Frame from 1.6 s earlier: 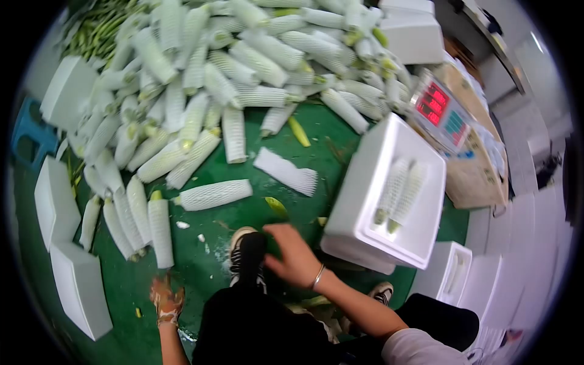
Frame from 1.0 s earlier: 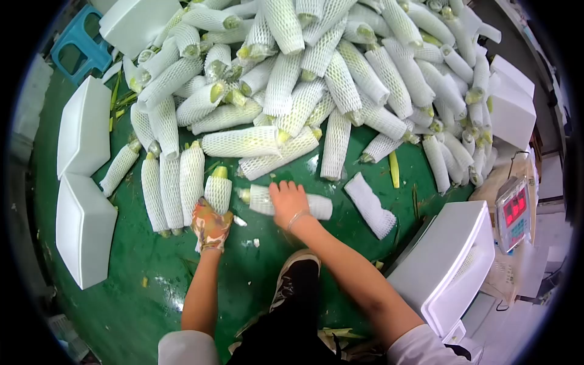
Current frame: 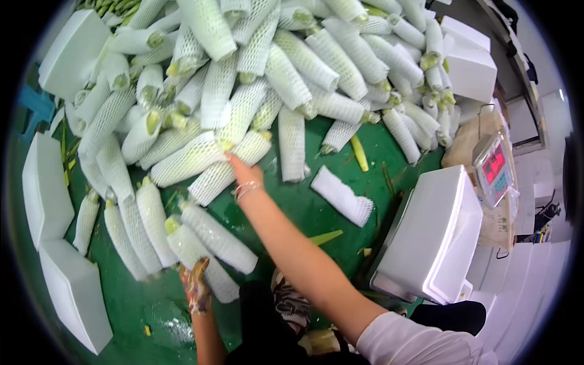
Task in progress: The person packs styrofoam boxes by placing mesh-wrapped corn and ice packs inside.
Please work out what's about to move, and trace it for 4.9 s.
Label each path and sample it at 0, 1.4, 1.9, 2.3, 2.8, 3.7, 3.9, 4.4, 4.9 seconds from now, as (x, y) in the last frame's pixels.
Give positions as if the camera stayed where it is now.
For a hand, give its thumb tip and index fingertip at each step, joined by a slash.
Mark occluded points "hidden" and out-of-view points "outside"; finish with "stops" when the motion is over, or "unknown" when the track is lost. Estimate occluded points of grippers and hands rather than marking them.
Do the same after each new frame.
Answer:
mesh-wrapped corn: (203, 260) hidden (272, 229) stops
mesh-wrapped corn: (189, 159) (171, 228) (268, 244) (245, 233) (476, 266) (437, 242) (447, 236) (462, 235) (455, 247)
mesh-wrapped corn: (139, 235) (139, 235) (203, 259) (222, 246) (455, 251) (444, 236) (443, 234) (453, 235) (448, 236)
mesh-wrapped corn: (124, 242) (120, 241) (185, 266) (202, 246) (452, 242) (450, 228) (437, 229) (447, 230) (447, 230)
mesh-wrapped corn: hidden hidden hidden hidden hidden hidden hidden (263, 109) (296, 180)
left hand: (207, 264)/(201, 258) (113, 240)/(115, 232) (185, 271)/(191, 268) (205, 260)/(208, 246) (459, 277)/(448, 248) (463, 241)/(460, 213) (457, 235)/(450, 207) (280, 127)/(269, 101) (293, 227)/(279, 196)
right hand: (230, 154)/(240, 158) (161, 242)/(162, 222) (251, 268)/(263, 236) (247, 254)/(257, 222) (487, 300)/(491, 269) (460, 218)/(463, 209) (458, 217)/(461, 206) (448, 228)/(460, 210) (466, 297)/(481, 277)

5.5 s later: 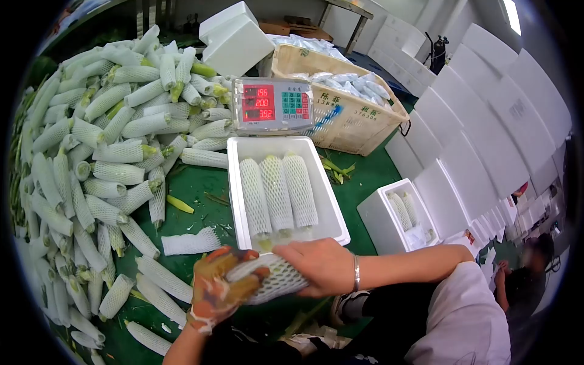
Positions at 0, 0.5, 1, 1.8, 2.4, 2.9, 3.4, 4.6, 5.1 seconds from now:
mesh-wrapped corn: (269, 276) (298, 176) (221, 261) (195, 288) (281, 175) (273, 174) (335, 212) (297, 179) (297, 179)
left hand: (260, 280)/(255, 271) (210, 222)/(206, 210) (112, 154)/(107, 161) (187, 206)/(202, 198) (158, 238)/(153, 230) (271, 250)/(272, 236) (291, 214)/(296, 197) unknown
right hand: (299, 286)/(278, 248) (320, 203)/(313, 167) (216, 288)/(216, 252) (193, 269)/(165, 268) (329, 199)/(322, 160) (317, 191)/(314, 165) (360, 206)/(363, 202) unknown

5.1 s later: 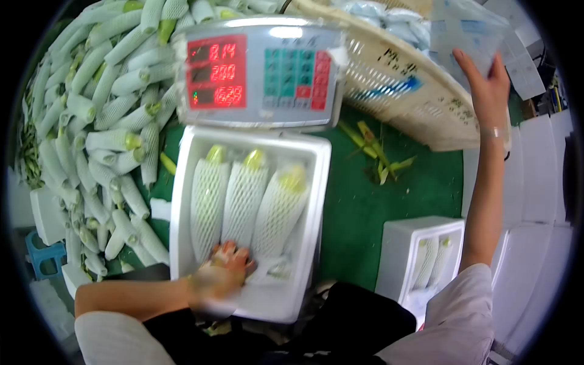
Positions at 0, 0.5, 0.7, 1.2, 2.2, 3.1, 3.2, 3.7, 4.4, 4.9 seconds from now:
white styrofoam box: (248, 219) (248, 219) (248, 219) (253, 225) (445, 296) (454, 289) (458, 305) (443, 291) stops
white ice pack: (465, 36) (211, 284) (207, 281) (219, 283) (454, 324) (452, 319) (455, 327) stops
mesh-wrapped corn: (279, 212) (279, 212) (279, 212) (279, 212) (473, 275) (476, 271) (481, 283) hidden hidden hidden
left hand: (244, 275)/(245, 267) (137, 295)/(137, 283) (137, 310)/(136, 298) (180, 235)/(180, 237) (413, 308)/(404, 306) (410, 301)/(405, 284) (402, 288)/(399, 273) (407, 290)/(406, 280) (91, 302)/(89, 302) (133, 340)/(126, 339)
right hand: (458, 54)/(465, 43) (229, 303)/(216, 284) (212, 291)/(201, 263) (193, 301)/(195, 295) (417, 364)/(424, 363) (420, 359)/(429, 355) (410, 362)/(431, 355) (413, 350)/(433, 346) outside (112, 315)/(95, 307)

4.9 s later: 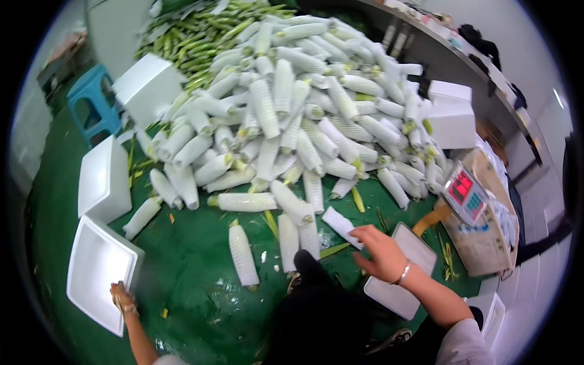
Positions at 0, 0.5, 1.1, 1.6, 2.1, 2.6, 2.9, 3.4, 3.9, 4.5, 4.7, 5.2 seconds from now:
white styrofoam box: (102, 272) (399, 204) (421, 271) (421, 271) (421, 271) (432, 269) (415, 271) (409, 252) stops
empty white mesh sleeve: (341, 226) (341, 226) (341, 226) (341, 226) (341, 226) (341, 226) (341, 226) (337, 221) (199, 209) (209, 225) stops
mesh-wrapped corn: (288, 242) (288, 238) (288, 234) (292, 238) (446, 259) (421, 267) (421, 267) hidden hidden hidden hidden hidden
mesh-wrapped corn: (244, 202) (244, 202) (244, 202) (244, 202) (244, 202) (244, 202) (244, 202) (244, 202) (247, 200) (317, 211) (310, 236) (308, 234)
mesh-wrapped corn: (243, 254) (243, 254) (243, 254) (243, 254) (243, 254) (243, 254) (243, 254) (242, 242) (240, 241) (269, 201) stops
mesh-wrapped corn: (292, 203) (292, 203) (292, 203) (321, 226) (468, 260) (437, 266) (437, 266) (437, 266) hidden hidden hidden hidden
mesh-wrapped corn: (142, 217) (142, 217) (142, 217) (142, 217) (142, 217) (142, 217) (142, 217) (142, 217) (142, 217) (142, 217) (147, 213) (157, 237)
left hand: (129, 288)/(120, 278) (349, 231)/(357, 210) (302, 241)/(280, 228) (291, 240)/(294, 234) (438, 253)/(440, 246) (439, 237)/(437, 217) (329, 231)/(324, 219) (251, 253)/(229, 236) (250, 250)/(227, 235) (226, 218)/(216, 211) (148, 222)/(138, 209) (162, 239)/(149, 234)
right hand: (361, 255)/(356, 233) (397, 290)/(405, 263) (328, 225)/(341, 208) (319, 225)/(320, 219) (466, 260)/(462, 252) (463, 265)/(476, 253) (448, 285)/(452, 283) (342, 220)/(343, 206) (225, 192)/(232, 182) (304, 214)/(309, 198) (302, 234)/(311, 223) (223, 181)/(225, 171)

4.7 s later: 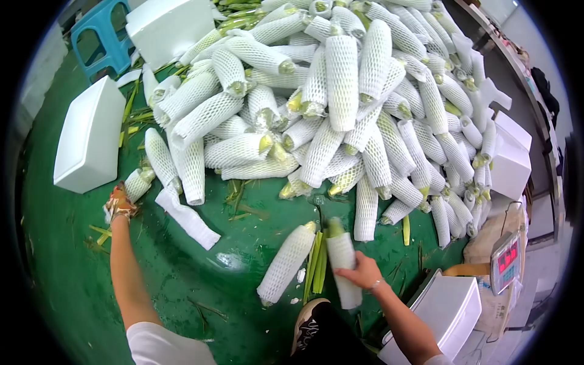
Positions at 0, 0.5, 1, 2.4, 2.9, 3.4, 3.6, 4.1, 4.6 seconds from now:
mesh-wrapped corn: (343, 265) (343, 264) (344, 263) (344, 263) (344, 263) (344, 263) (344, 263) (344, 263) (378, 276)
mesh-wrapped corn: (134, 187) (143, 224) (142, 226) (476, 332) (454, 328) (457, 323) stops
mesh-wrapped corn: (237, 151) (234, 159) (299, 209) hidden hidden hidden hidden hidden hidden
mesh-wrapped corn: (342, 82) (342, 82) (342, 67) (483, 347) (480, 342) (478, 346) (478, 346) (470, 331) (465, 333)
left hand: (133, 202)/(122, 182) (148, 231)/(132, 222) (148, 231)/(129, 219) (471, 340)/(476, 336) (465, 319)/(480, 304) (429, 304)/(434, 295) (405, 301)/(404, 287) (364, 297)/(366, 288) (382, 297)/(387, 289)
right hand: (341, 272)/(354, 257) (247, 175)/(254, 160) (332, 92)/(357, 81) (484, 348)/(483, 336) (477, 346)/(492, 337) (480, 350)/(491, 344) (483, 346)/(493, 340) (464, 327)/(478, 322) (445, 350)/(462, 343)

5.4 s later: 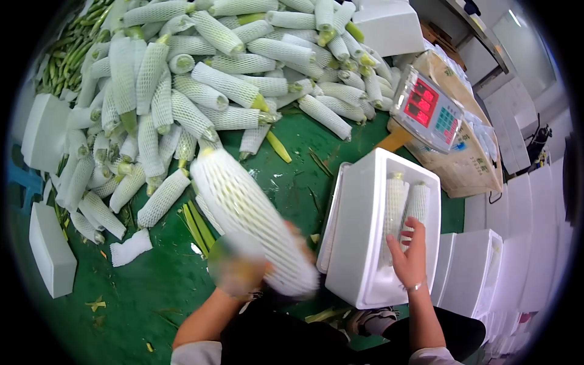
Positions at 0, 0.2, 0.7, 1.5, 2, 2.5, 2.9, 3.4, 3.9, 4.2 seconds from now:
mesh-wrapped corn: (251, 219) (181, 204) (173, 231) (173, 231) (173, 231) (173, 231) (173, 231) (173, 231) hidden hidden
mesh-wrapped corn: (397, 223) (397, 223) (225, 182) (207, 175) (207, 175) (207, 175) (207, 175) (207, 175) hidden hidden
mesh-wrapped corn: (124, 78) (124, 78) (124, 78) (151, 185) (212, 165) (195, 193) (197, 213) (197, 213) hidden hidden
mesh-wrapped corn: hidden hidden hidden (108, 103) (108, 103) (106, 135) (192, 173) (241, 226) (431, 247) (430, 229)
mesh-wrapped corn: hidden hidden hidden hidden hidden hidden hidden (111, 170) (407, 211) (406, 221)
left hand: (267, 262)/(286, 227) (198, 229)/(189, 219) (132, 128)/(109, 122) (156, 197)/(157, 187) (143, 148)/(134, 131) (112, 142)/(107, 137) (131, 131)/(116, 115) (102, 197)/(103, 192) (399, 260)/(387, 221) (415, 243)/(404, 226)
right hand: (389, 240)/(406, 221) (380, 223)/(403, 208) (235, 206)/(239, 172) (199, 216)/(196, 227) (196, 175)/(209, 163) (183, 212)/(199, 186) (180, 173)/(185, 171) (228, 230)/(228, 223) (427, 255)/(437, 239) (424, 233)/(436, 216)

